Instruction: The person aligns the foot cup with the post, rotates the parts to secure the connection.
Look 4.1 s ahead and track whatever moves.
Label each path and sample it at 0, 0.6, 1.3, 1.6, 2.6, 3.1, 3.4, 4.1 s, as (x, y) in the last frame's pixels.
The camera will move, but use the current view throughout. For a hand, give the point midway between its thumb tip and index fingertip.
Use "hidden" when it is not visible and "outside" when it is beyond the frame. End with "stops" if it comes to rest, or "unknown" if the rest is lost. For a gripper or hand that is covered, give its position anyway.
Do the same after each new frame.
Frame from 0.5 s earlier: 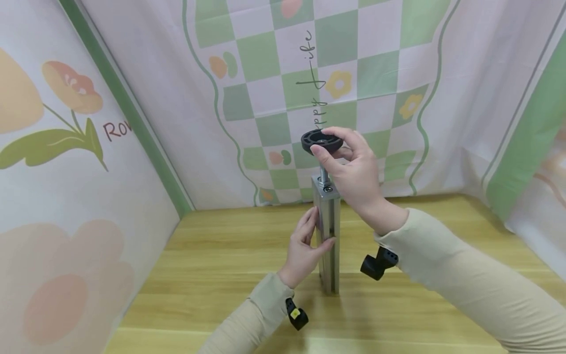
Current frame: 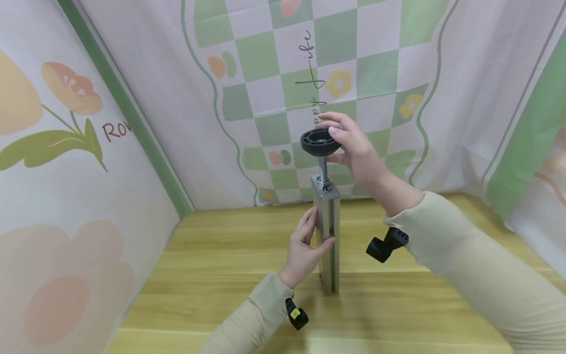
black foot cup with threaded stem: (320, 145) (321, 145) (322, 144) (322, 144) (320, 145) (349, 170) (363, 204) (373, 247)
silver aluminum post: (328, 234) (328, 235) (328, 234) (327, 234) (320, 235) (294, 238) (290, 248) (287, 263)
left hand: (336, 222) (336, 223) (336, 223) (336, 223) (328, 222) (316, 231) (318, 245) (328, 262)
right hand: (333, 122) (334, 130) (336, 141) (332, 144) (335, 147) (360, 172) (374, 204) (386, 245)

